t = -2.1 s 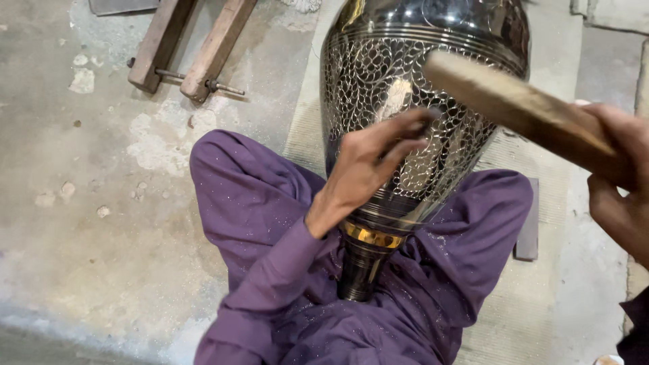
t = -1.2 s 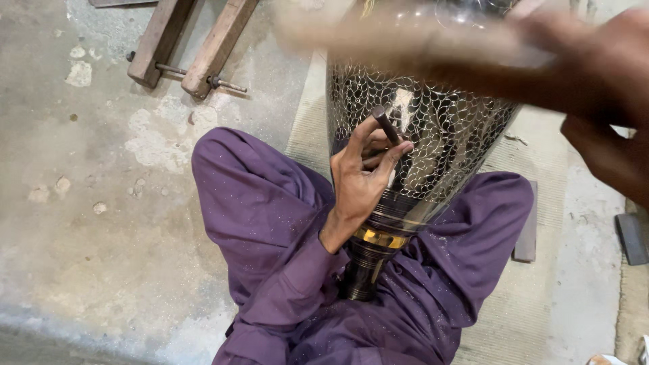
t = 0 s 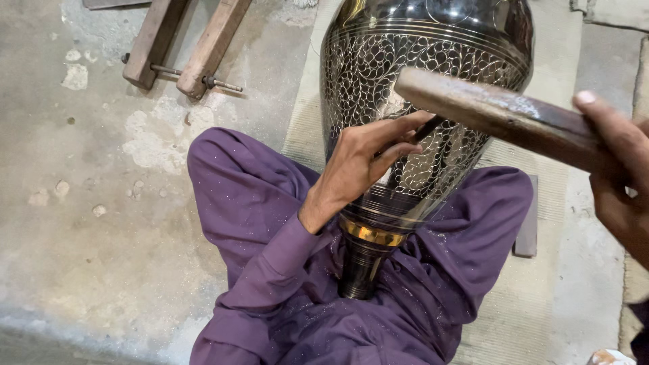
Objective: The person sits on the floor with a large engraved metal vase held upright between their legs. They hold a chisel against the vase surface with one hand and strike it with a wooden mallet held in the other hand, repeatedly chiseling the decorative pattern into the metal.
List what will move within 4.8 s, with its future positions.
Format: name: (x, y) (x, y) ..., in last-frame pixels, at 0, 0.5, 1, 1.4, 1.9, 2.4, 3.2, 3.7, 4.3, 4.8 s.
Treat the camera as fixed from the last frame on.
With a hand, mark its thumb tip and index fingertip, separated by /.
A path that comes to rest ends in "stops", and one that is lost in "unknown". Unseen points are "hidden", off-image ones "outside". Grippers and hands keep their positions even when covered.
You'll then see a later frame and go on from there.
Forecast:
wooden mallet stick: (512, 120) (533, 154) (542, 133) (500, 97) (469, 81) (453, 84) (464, 42) (435, 48) (427, 108) (454, 97)
dark metal chisel: (423, 133) (447, 150) (391, 123) (391, 123) (394, 123) (395, 126) (402, 126) (395, 132) (389, 144) (404, 133)
left hand: (415, 146)/(429, 116) (425, 160)/(458, 141) (399, 139)/(389, 103) (400, 140)/(388, 104) (403, 143)/(392, 107) (404, 144)/(393, 111) (403, 144)/(397, 109) (406, 147)/(391, 114) (403, 149)/(384, 130) (409, 145)/(400, 119)
right hand: (594, 165)/(579, 110) (568, 200)/(590, 164) (559, 186)/(589, 138) (592, 127)/(557, 80) (582, 81)/(533, 46) (541, 78)/(492, 39) (566, 76)/(515, 44) (544, 82)/(485, 49) (514, 98)/(450, 69) (548, 95)/(506, 58)

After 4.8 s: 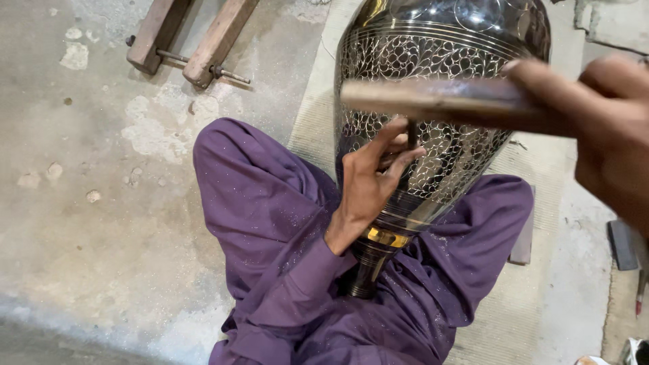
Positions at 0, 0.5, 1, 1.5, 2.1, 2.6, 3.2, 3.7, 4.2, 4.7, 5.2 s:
wooden mallet stick: (467, 103) (505, 117) (526, 174) (550, 170) (551, 83) (525, 66) (497, 75) (482, 102) (480, 96) (476, 101) (488, 105)
dark metal chisel: (412, 136) (434, 138) (452, 165) (433, 144) (410, 119) (414, 122) (414, 126) (411, 129) (412, 129) (410, 131) (414, 134)
left hand: (415, 148)/(409, 122) (424, 157)/(438, 124) (426, 165)/(467, 155) (424, 138)/(454, 126) (411, 138)/(410, 100) (411, 141)/(414, 107) (412, 143)/(413, 110) (410, 143)/(410, 111) (412, 149)/(409, 113) (409, 152)/(407, 118) (410, 151)/(416, 121)
right hand: (558, 107)/(521, 68) (583, 162)/(577, 116) (553, 198)/(576, 190) (539, 202)/(559, 198) (552, 161)/(589, 98) (599, 123)/(582, 58) (586, 117)/(564, 47) (581, 119)/(543, 63) (564, 114)/(533, 64) (545, 126)/(534, 72) (546, 149)/(555, 80)

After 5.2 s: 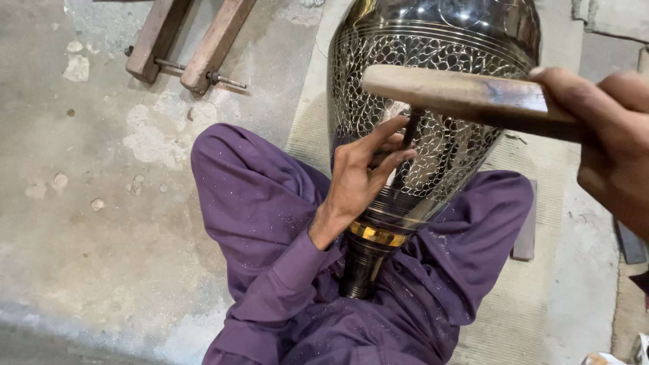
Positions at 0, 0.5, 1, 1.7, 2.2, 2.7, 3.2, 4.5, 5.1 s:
wooden mallet stick: (482, 101) (482, 103) (537, 76) (486, 76) (471, 112) (543, 70) (540, 106) (463, 127) (581, 77)
dark metal chisel: (410, 133) (415, 135) (404, 127) (399, 131) (405, 137) (429, 131) (440, 137) hidden (344, 122)
left hand: (407, 149)/(411, 119) (407, 153)/(417, 123) (408, 144)/(402, 113) (409, 151)/(395, 115) (415, 147)/(408, 125) (422, 146)/(429, 111) (426, 153)/(446, 124) (405, 153)/(392, 133) (363, 134)/(347, 113)
right hand: (542, 144)/(548, 74) (562, 140)/(550, 86) (581, 139)/(590, 75) (571, 124)/(543, 62) (578, 117)/(533, 71) (619, 141)/(609, 65) (600, 160)/(607, 112) (548, 119)/(490, 84) (562, 169)/(582, 124)

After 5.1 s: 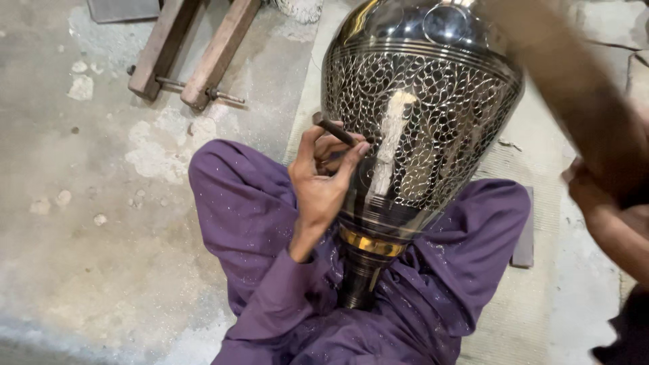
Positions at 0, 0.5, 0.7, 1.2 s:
wooden mallet stick: (568, 86) (520, 207) (562, 246) (540, 201)
dark metal chisel: (340, 134) (364, 134) (410, 140) (443, 168)
left hand: (359, 145)/(342, 125) (370, 160)/(362, 107) (399, 162)/(413, 124) (416, 178)/(453, 162)
right hand: (555, 176)/(572, 131) (491, 245)/(506, 228) (485, 245)/(499, 238) (470, 248)/(481, 248)

